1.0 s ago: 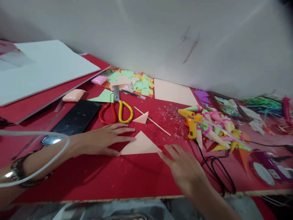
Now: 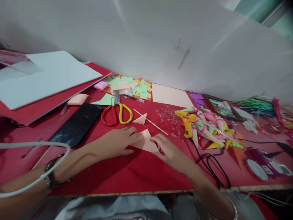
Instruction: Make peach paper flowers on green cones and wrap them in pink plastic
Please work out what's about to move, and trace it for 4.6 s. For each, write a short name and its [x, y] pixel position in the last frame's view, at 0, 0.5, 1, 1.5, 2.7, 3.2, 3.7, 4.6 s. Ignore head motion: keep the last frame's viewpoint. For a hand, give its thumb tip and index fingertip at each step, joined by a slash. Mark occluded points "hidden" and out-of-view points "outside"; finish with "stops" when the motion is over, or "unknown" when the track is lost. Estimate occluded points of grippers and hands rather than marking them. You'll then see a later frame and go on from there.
peach origami paper: [145, 142] [152, 141] [133, 159] [129, 147] [140, 150] [141, 149] [141, 149] [138, 145]
left hand: [132, 150]/[142, 137] [142, 145]/[150, 138] [142, 142]/[137, 146] [124, 137]/[121, 144] [135, 145]/[132, 147] [139, 141]/[129, 150] [138, 138]/[127, 146] [136, 132]/[134, 136]
right hand: [157, 151]/[149, 140] [156, 140]/[154, 135] [148, 145]/[151, 153] [158, 139]/[161, 154] [153, 142]/[153, 148] [154, 142]/[154, 146] [148, 156]/[143, 134] [143, 159]/[137, 131]

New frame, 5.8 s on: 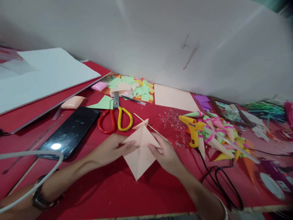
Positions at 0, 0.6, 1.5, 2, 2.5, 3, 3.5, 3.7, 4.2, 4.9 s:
peach origami paper: [140, 151] [139, 139] [142, 137] [144, 142] [142, 145] [142, 147] [139, 148] [134, 145] [135, 147] [134, 148]
left hand: [135, 145]/[132, 154] [130, 142]/[126, 152] [140, 145]/[137, 152] [141, 149]/[142, 150] [141, 150]/[142, 148] [144, 164]/[148, 148] [141, 152]/[144, 151] [142, 151]/[142, 151] [142, 151]/[138, 152] [142, 151]/[144, 157]
right hand: [150, 145]/[146, 135] [150, 147]/[149, 151] [146, 143]/[145, 151] [143, 150]/[142, 157] [142, 152]/[138, 151] [141, 154]/[138, 159] [141, 156]/[135, 154] [146, 147]/[145, 153] [145, 148]/[147, 150] [146, 145]/[145, 154]

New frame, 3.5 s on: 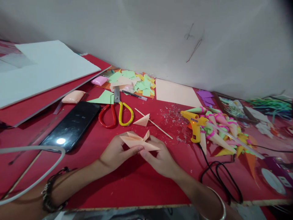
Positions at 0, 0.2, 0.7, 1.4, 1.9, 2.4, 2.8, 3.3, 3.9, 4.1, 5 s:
peach origami paper: [140, 142] [135, 140] [136, 141] [135, 142] [140, 149] [145, 143] [143, 140] [143, 142] [145, 143] [146, 144] [143, 147]
left hand: [142, 146]/[145, 145] [143, 145]/[143, 145] [143, 145]/[139, 146] [143, 145]/[145, 152] [144, 153]/[134, 160] [141, 144]/[127, 159] [138, 137]/[129, 152] [138, 143]/[128, 160] [144, 150]/[137, 162] [143, 150]/[139, 166] [139, 140]/[131, 151]
right hand: [142, 150]/[136, 148] [147, 142]/[146, 147] [146, 143]/[148, 144] [147, 139]/[146, 148] [143, 147]/[150, 157] [148, 141]/[148, 150] [146, 147]/[149, 128] [143, 150]/[142, 143] [144, 145]/[147, 143] [143, 146]/[143, 135] [147, 149]/[138, 143]

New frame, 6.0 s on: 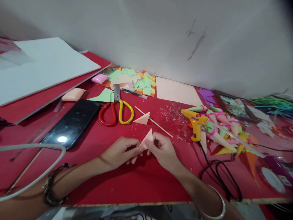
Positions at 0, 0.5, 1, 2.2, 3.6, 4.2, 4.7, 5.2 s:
peach origami paper: [147, 141] [148, 142] [148, 144] [145, 137] [136, 128] [137, 131] [144, 139] [144, 139]
thin wooden stick: [154, 122] [154, 122] [154, 122] [154, 122] [148, 129] [148, 135] [153, 143] [154, 148]
left hand: [144, 148]/[140, 156] [144, 149]/[137, 159] [144, 150]/[134, 160] [140, 144]/[139, 153] [133, 132]/[132, 137] [133, 130]/[134, 142] [138, 140]/[145, 142] [137, 138]/[145, 135]
right hand: [146, 140]/[149, 148] [142, 147]/[141, 142] [150, 137]/[148, 147] [150, 138]/[150, 151] [154, 132]/[152, 134] [152, 137]/[147, 135] [145, 141]/[141, 145] [140, 147]/[137, 146]

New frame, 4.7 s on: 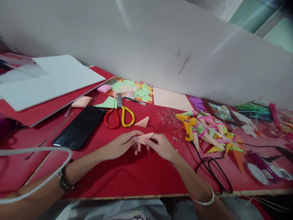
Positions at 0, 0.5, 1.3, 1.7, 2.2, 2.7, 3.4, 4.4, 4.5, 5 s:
peach origami paper: [145, 137] [145, 138] [144, 138] [145, 140] [147, 142] [148, 141] [147, 141] [144, 145] [143, 144] [146, 150]
thin wooden stick: [153, 141] [154, 144] [154, 144] [153, 144] [154, 146] [155, 147] hidden [179, 155] [181, 152] [181, 153]
left hand: [140, 137]/[146, 140] [139, 136]/[146, 135] [142, 143]/[143, 144] [139, 142]/[136, 149] [141, 141]/[137, 149] [140, 139]/[135, 148] [141, 144]/[137, 145] [143, 142]/[132, 153] [143, 139]/[132, 151] [142, 150]/[133, 151]
right hand: [146, 139]/[142, 144] [142, 145]/[139, 145] [144, 142]/[138, 143] [143, 144]/[136, 141] [142, 144]/[138, 145] [143, 145]/[137, 142] [144, 142]/[139, 149] [145, 147]/[141, 148] [147, 146]/[142, 140] [146, 149]/[144, 153]

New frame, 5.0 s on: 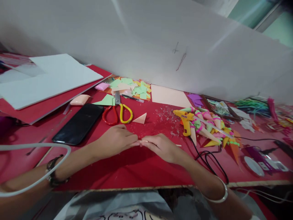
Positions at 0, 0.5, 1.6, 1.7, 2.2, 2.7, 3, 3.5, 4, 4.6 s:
peach origami paper: [141, 142] [140, 139] [150, 108] [151, 103] [143, 108] stops
thin wooden stick: [176, 145] [177, 137] [153, 106] [153, 106] [153, 104] [147, 108] [142, 119] [147, 132] [129, 130] [130, 128]
small folded peach paper triangle: [141, 119] [141, 119] [141, 119] [141, 119] [141, 119] [139, 118] [134, 125] [136, 126] [137, 127] [139, 127]
left hand: [140, 144]/[131, 146] [138, 134]/[129, 146] [129, 118]/[135, 127] [129, 119]/[135, 127] [130, 121]/[134, 128] [135, 125]/[133, 129] [135, 125]/[137, 134] [138, 134]/[137, 142] [137, 131]/[135, 140] [135, 127]/[136, 141]
right hand: [143, 143]/[141, 148] [148, 140]/[144, 135] [152, 113]/[155, 98] [155, 110]/[156, 95] [151, 105]/[151, 107] [147, 113]/[146, 116] [141, 122]/[139, 121] [139, 128]/[140, 114] [137, 131]/[132, 129] [138, 131]/[136, 137]

